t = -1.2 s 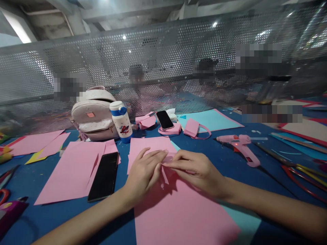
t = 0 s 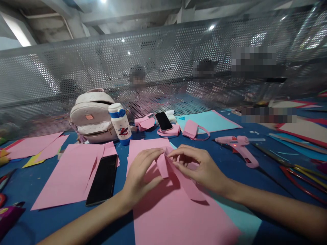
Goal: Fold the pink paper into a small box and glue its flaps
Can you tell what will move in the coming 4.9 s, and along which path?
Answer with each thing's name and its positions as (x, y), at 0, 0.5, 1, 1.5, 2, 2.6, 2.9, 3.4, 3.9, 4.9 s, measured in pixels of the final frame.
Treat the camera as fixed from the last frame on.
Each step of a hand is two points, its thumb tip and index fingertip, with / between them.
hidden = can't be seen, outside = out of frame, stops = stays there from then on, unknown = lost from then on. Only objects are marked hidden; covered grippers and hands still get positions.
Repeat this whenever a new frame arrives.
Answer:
folded pink paper box: (171, 168) (169, 170) (168, 182) (178, 204) (183, 212) (180, 213) (180, 212) (184, 210) (180, 205) (179, 203)
left hand: (167, 176)/(165, 152) (158, 164)/(158, 159) (161, 173)/(163, 187) (168, 184)/(179, 192) (185, 192)/(194, 185) (176, 201)/(169, 208) (179, 199)/(168, 209) (176, 190)/(167, 209) (171, 177)/(160, 196) (173, 180)/(159, 196)
right hand: (173, 161)/(168, 158) (172, 156)/(179, 156) (171, 172)/(175, 174) (181, 178)/(171, 179) (179, 179)/(177, 180) (175, 177)/(178, 182) (173, 181)/(178, 177) (175, 183)/(182, 180) (179, 174)/(176, 166) (178, 163)/(182, 168)

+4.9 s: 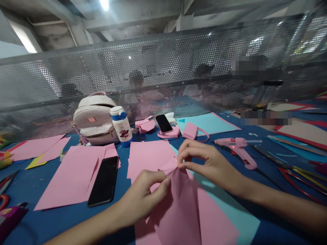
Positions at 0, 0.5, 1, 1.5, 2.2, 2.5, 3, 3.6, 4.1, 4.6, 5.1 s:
folded pink paper box: (178, 201) (167, 196) (159, 192) (158, 192) (157, 192) (155, 190) (159, 164) (168, 166) (166, 181) (172, 198) (177, 212)
left hand: (172, 179)/(158, 195) (161, 169)/(161, 173) (160, 166)/(160, 173) (160, 168)/(161, 172) (159, 165)/(160, 170) (159, 166)/(160, 171) (156, 195)/(179, 184) (156, 166)/(160, 173) (156, 175)/(158, 183) (156, 182)/(157, 190) (165, 195)/(162, 195)
right hand: (177, 163)/(181, 168) (176, 161)/(179, 166) (173, 164)/(176, 166) (174, 164)/(174, 166) (174, 164)/(173, 166) (174, 164)/(173, 165) (176, 171)/(168, 157) (174, 170)/(167, 151) (175, 187)/(157, 161) (183, 211)/(180, 196) outside/(183, 226)

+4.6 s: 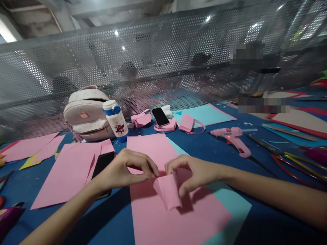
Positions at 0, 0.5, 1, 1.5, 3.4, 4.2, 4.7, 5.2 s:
folded pink paper box: (168, 191) (173, 203) (172, 198) (173, 201) (150, 180) (159, 158) (167, 148) (170, 154)
left hand: (152, 175)/(153, 184) (160, 188)/(157, 188) (158, 185)/(155, 182) (159, 188)/(154, 184) (172, 222)/(173, 226) (160, 172)/(162, 179) (167, 179)/(163, 151) unknown
right hand: (178, 202)/(176, 187) (197, 234)/(179, 216) (191, 219)/(177, 207) (189, 212)/(177, 207) (176, 199)/(184, 207) (173, 195)/(171, 197) (163, 175)/(168, 174) (161, 176)/(164, 179)

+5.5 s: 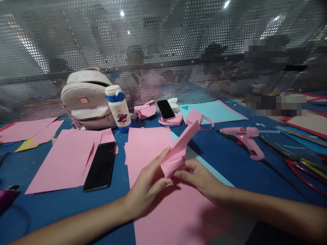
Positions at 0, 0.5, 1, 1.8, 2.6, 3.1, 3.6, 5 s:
folded pink paper box: (178, 151) (177, 152) (178, 149) (178, 157) (171, 155) (171, 144) (174, 165) (169, 172)
left hand: (173, 179)/(169, 149) (173, 178)/(172, 151) (175, 178)/(174, 150) (178, 191)/(173, 152) (169, 170)/(175, 160) (166, 169)/(157, 135) (172, 173)/(170, 138) (148, 150)/(161, 141)
right hand: (171, 172)/(170, 178) (171, 171)/(168, 174) (171, 173)/(171, 176) (178, 169)/(172, 175) (183, 159)/(173, 166) (178, 149)/(171, 147) (180, 146)/(168, 146) (195, 163)/(179, 140)

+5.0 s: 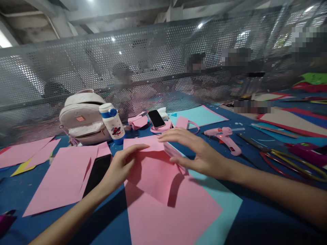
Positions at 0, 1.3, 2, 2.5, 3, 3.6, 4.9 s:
folded pink paper box: (154, 171) (149, 163) (150, 164) (146, 161) (145, 159) (146, 161) (145, 164)
left hand: (137, 156)/(148, 147) (139, 153)/(143, 152) (140, 156)/(143, 156) (135, 154)/(134, 155) (133, 158)/(132, 156) (131, 152)/(131, 150) (141, 154)/(143, 152)
right hand: (170, 160)/(158, 144) (165, 149)/(163, 160) (167, 172)/(167, 176) (164, 153)/(163, 158) (163, 158)/(160, 150) (163, 162)/(158, 153) (162, 165)/(159, 168)

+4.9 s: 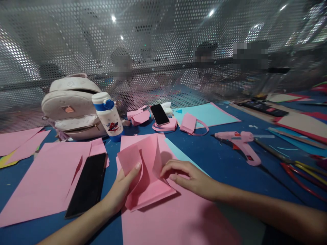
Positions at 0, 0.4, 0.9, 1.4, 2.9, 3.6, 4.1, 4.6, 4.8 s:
folded pink paper box: (146, 172) (153, 182) (154, 182) (155, 188) (153, 204) (149, 190) (148, 188) (147, 218) (151, 213)
left hand: (142, 161)/(143, 154) (150, 171)/(150, 159) (153, 170)/(156, 159) (155, 171)/(159, 168) (159, 173)/(157, 173) (147, 163)/(145, 162) (147, 163)/(144, 160) unknown
right hand: (167, 176)/(163, 178) (166, 175)/(173, 177) (168, 172)/(177, 176) (168, 170)/(178, 180) (166, 183)/(184, 203) (165, 194)/(182, 203) (167, 196)/(184, 199) (166, 203)/(156, 196) (165, 214)/(160, 212)

